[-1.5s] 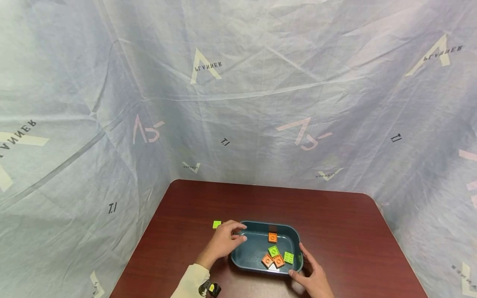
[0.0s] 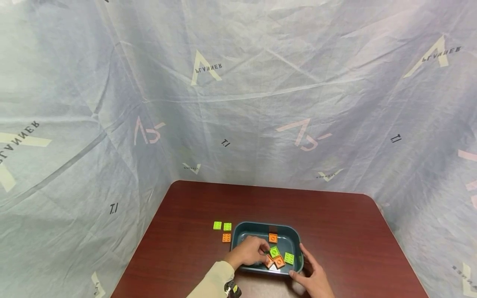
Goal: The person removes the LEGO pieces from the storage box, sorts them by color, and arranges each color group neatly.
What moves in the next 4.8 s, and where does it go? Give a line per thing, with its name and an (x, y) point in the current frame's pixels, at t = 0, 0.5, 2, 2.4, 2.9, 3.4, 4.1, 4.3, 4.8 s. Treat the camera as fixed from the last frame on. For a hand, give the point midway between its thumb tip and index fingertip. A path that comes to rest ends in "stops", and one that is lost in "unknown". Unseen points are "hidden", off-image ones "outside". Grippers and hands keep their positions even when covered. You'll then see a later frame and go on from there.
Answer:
orange square LEGO piece: (269, 262) (269, 261) (267, 251) (268, 250) (265, 247) (261, 243) (251, 234) (248, 232) (234, 230)
left hand: (271, 258) (271, 261) (274, 255) (274, 254) (271, 252) (266, 245) (255, 236) (251, 234) (237, 232)

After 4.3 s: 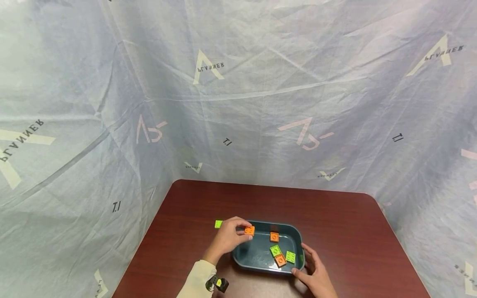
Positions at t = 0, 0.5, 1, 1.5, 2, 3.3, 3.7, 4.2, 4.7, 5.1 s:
orange square LEGO piece: (250, 231) (235, 228) (227, 229) (221, 231) (218, 235) stops
left hand: (253, 233) (239, 230) (228, 230) (223, 233) (220, 236) (220, 237) (219, 231) (227, 225) (242, 228) (254, 234)

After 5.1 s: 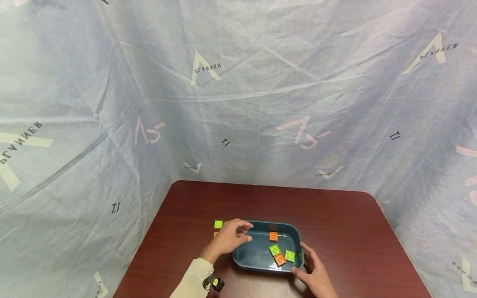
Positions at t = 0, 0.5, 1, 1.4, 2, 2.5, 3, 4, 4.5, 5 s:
lime green square LEGO piece: (274, 250) (274, 250) (274, 250) (274, 250) (274, 250) (275, 251) (275, 253) (274, 247) (274, 240) (274, 238)
left hand: (253, 234) (268, 241) (275, 246) (278, 249) (279, 252) (279, 255) (278, 257) (279, 250) (278, 243) (278, 240)

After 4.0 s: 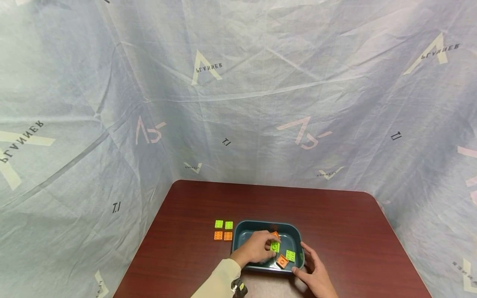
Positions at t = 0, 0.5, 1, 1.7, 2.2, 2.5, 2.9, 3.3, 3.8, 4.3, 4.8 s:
lime green square LEGO piece: (275, 247) (275, 240) (274, 238) (270, 235) (266, 232) (261, 229) (251, 223) (240, 219) (231, 215) (218, 216) (212, 218)
left hand: (280, 250) (278, 243) (278, 240) (272, 237) (267, 235) (262, 230) (252, 224) (240, 219) (230, 217) (218, 218) (211, 220)

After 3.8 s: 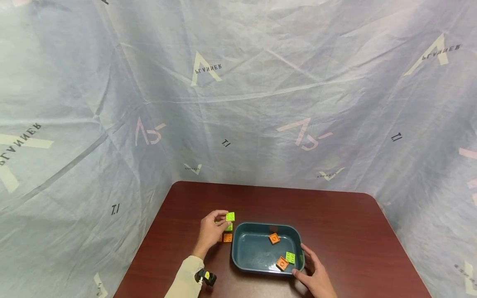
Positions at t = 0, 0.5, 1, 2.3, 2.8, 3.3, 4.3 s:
lime green square LEGO piece: (230, 217) (217, 217) (212, 220) (209, 225) stops
left hand: (229, 218) (217, 219) (211, 221) (208, 226) (207, 225) (212, 216) (256, 226)

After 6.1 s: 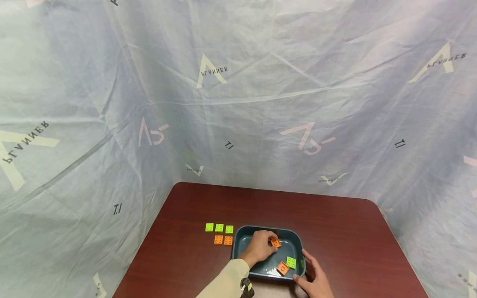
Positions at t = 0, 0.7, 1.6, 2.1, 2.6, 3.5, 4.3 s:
orange square LEGO piece: (276, 243) (275, 244) (274, 242) (269, 237) (265, 235) (249, 224) (236, 225)
left hand: (279, 245) (276, 246) (275, 245) (271, 240) (266, 237) (254, 226) (238, 227)

